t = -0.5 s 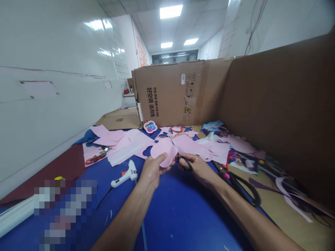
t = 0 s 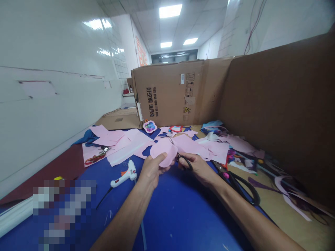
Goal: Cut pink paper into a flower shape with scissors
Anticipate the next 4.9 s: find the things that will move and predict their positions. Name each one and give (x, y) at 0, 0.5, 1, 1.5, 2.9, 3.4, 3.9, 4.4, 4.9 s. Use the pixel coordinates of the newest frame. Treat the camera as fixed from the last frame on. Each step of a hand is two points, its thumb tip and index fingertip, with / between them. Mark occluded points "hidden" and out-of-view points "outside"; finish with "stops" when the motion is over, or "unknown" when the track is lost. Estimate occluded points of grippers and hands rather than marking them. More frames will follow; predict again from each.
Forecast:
right hand: (178, 159)/(180, 166) (178, 159)/(180, 166) (178, 160)/(172, 160) (177, 159)/(173, 162) (177, 159)/(171, 162) (177, 160)/(173, 164) (176, 161)/(171, 161) (176, 160)/(172, 163) (176, 161)/(171, 160)

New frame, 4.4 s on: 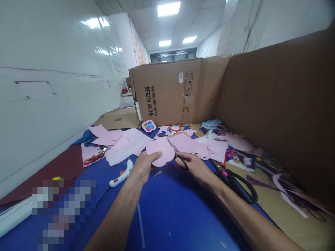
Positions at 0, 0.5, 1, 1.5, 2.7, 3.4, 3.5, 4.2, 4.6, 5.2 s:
pink paper flower: (160, 151) (161, 151) (160, 151) (160, 152) (159, 154) (157, 155) (157, 155) (156, 156) stops
left hand: (164, 153)/(163, 149) (164, 154)/(163, 149) (163, 153)/(162, 149) (163, 155)/(162, 150) (161, 156)/(161, 149) (159, 159)/(159, 152) (158, 159)/(159, 153) (157, 160)/(158, 154) stops
right hand: (174, 159)/(170, 162) (174, 160)/(169, 159) (174, 160)/(171, 163) (174, 161)/(171, 162) (174, 163)/(171, 163) (173, 164)/(170, 165) stops

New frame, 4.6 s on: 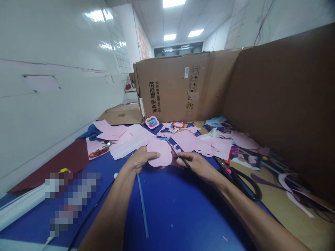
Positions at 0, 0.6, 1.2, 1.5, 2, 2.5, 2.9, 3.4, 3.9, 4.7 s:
small black-handled scissors: (177, 154) (177, 154) (176, 157) (176, 158) (176, 158) (179, 161) (174, 167) (174, 180) (173, 195) (173, 195)
pink paper flower: (160, 152) (158, 152) (157, 154) (156, 156) (156, 155) (154, 148) (156, 144) (146, 139) stops
left hand: (161, 156)/(163, 149) (159, 156)/(161, 149) (158, 158)/(160, 153) (157, 159)/(158, 154) (156, 160)/(158, 154) (156, 151)/(156, 146) (159, 146)/(158, 142) (149, 140)/(147, 136) (151, 141)/(149, 137) (148, 140)/(147, 138)
right hand: (176, 160)/(173, 162) (176, 161)/(173, 163) (175, 164)/(176, 168) (174, 164)/(172, 166) (174, 164)/(173, 167) (177, 167)/(177, 164) (179, 173)/(173, 171) (177, 189)/(175, 184) (182, 163)/(183, 160) (182, 159)/(183, 161)

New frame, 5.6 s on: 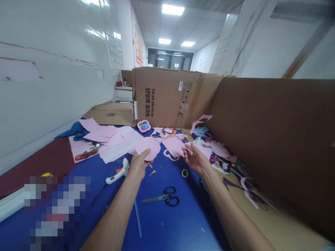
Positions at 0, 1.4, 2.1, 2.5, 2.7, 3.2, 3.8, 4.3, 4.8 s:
pink paper flower: (148, 149) (167, 158) (170, 164) (171, 169) (171, 169) (171, 169) (169, 166) (167, 161) (167, 160)
left hand: (151, 150)/(148, 147) (170, 159)/(167, 155) (167, 156)/(165, 159) (171, 161)/(169, 163) (171, 162)/(168, 165) (171, 161)/(168, 165) (168, 159)/(167, 163) (166, 156)/(163, 159) (165, 154)/(162, 159)
right hand: (187, 141)/(185, 147) (175, 153)/(175, 156) (175, 156)/(176, 160) (173, 160)/(175, 163) (173, 159)/(173, 161) (178, 152)/(175, 157) (175, 155)/(175, 159) (172, 160)/(176, 164) (170, 163)/(176, 165)

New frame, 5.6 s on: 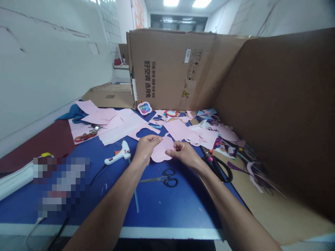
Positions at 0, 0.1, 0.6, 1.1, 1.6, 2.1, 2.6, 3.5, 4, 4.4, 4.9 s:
pink paper flower: (162, 149) (162, 150) (168, 141) (167, 140) (169, 138) (168, 138) (169, 136) (186, 128) (192, 125) (187, 128) (178, 131)
pink paper flower: hidden hidden hidden hidden hidden hidden hidden (157, 131) (159, 135) (165, 143) (170, 154)
left hand: (164, 138)/(162, 139) (162, 136)/(160, 138) (168, 140)/(167, 141) (166, 139)/(164, 142) (164, 137)/(163, 140) (162, 137)/(161, 140) (161, 136)/(160, 140) (152, 132)/(151, 136) (154, 134)/(153, 134) (161, 141)/(160, 139) (162, 144)/(162, 136)
right hand: (166, 152)/(173, 153) (166, 153)/(173, 153) (171, 145)/(178, 148) (172, 143)/(180, 146) (174, 140)/(180, 145) (175, 139)/(178, 144) (176, 139)/(179, 144) (190, 132)/(192, 136) (196, 130)/(199, 134) (191, 131)/(193, 135) (184, 135)/(187, 141)

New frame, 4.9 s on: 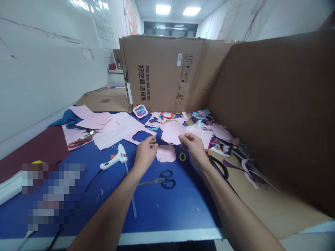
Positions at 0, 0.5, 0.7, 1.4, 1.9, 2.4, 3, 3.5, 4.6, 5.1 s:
pink paper flower: (173, 132) (165, 139) (162, 141) (161, 140) (163, 142) stops
left hand: (159, 146)/(158, 138) (160, 138)/(160, 140) (160, 139)/(159, 140) (158, 138)/(158, 139) (162, 140)/(161, 141) (162, 140)/(159, 142) (162, 139)/(159, 141) (162, 140)/(158, 144) (163, 140)/(158, 145) (160, 138)/(156, 143)
right hand: (179, 136)/(182, 141) (170, 141)/(174, 145) (168, 142)/(171, 147) (169, 141)/(170, 144) stops

